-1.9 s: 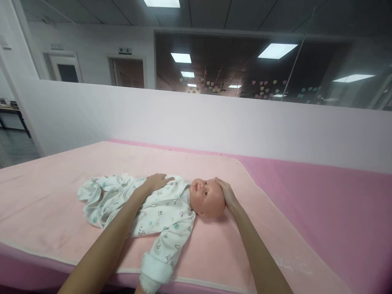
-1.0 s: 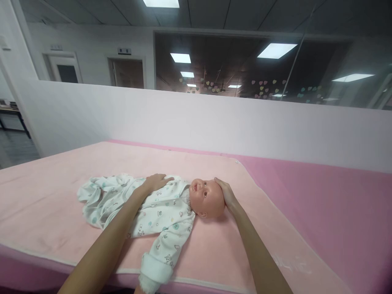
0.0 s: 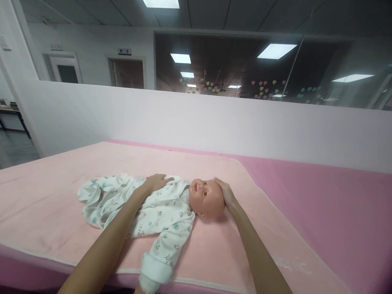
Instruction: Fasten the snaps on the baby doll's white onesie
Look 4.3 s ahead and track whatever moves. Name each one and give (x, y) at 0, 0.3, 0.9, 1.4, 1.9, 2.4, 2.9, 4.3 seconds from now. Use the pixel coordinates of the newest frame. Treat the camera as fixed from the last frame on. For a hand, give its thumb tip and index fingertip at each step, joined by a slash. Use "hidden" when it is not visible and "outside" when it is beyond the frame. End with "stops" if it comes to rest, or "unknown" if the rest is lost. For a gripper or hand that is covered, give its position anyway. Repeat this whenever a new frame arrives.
left hand: (174, 178)/(168, 181) (174, 178)/(168, 180) (174, 178)/(168, 180) (174, 178)/(168, 178) (168, 176)/(172, 174) (176, 197)/(179, 193) (166, 173)/(168, 175) (174, 193)/(177, 193)
right hand: (214, 177)/(210, 182) (214, 178)/(211, 178) (214, 178)/(212, 184) (214, 178)/(212, 184) (214, 178)/(212, 184) (222, 177)/(219, 179) (181, 191)/(178, 194) (214, 164)/(211, 165)

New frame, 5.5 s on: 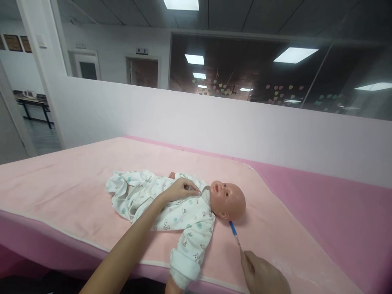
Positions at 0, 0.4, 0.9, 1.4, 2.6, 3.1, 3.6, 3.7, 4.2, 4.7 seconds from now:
right hand: (248, 255)/(246, 262) (211, 203)/(209, 206) (202, 201)/(197, 189) (200, 198)/(195, 198) (199, 197)/(193, 190) (201, 196)/(194, 191) stops

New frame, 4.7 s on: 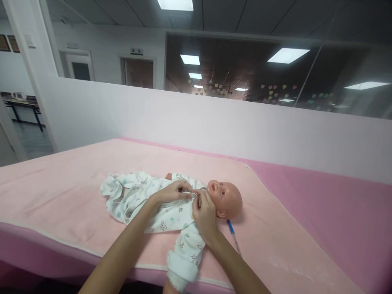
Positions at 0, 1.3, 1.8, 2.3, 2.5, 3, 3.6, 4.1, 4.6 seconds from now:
left hand: (193, 197)/(195, 193) (190, 197)/(192, 194) (190, 195)/(190, 195) (191, 196)/(192, 196) (192, 194)/(192, 196) (191, 191)/(192, 193) (175, 199)/(180, 193) stops
right hand: (197, 196)/(193, 192) (196, 197)/(190, 194) (197, 196)/(190, 197) (196, 195)/(190, 195) (195, 195)/(190, 193) (192, 197)/(187, 193) (179, 198)/(175, 198) (180, 199)/(179, 199) (178, 199)/(179, 197)

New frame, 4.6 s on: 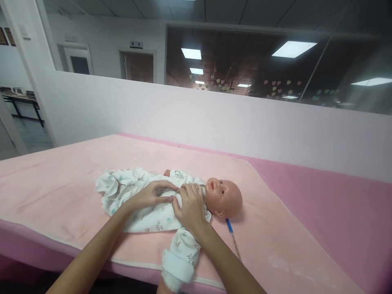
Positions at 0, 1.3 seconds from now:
left hand: (173, 199)/(180, 189) (173, 195)/(173, 194)
right hand: (175, 196)/(177, 194) (181, 191)/(179, 191)

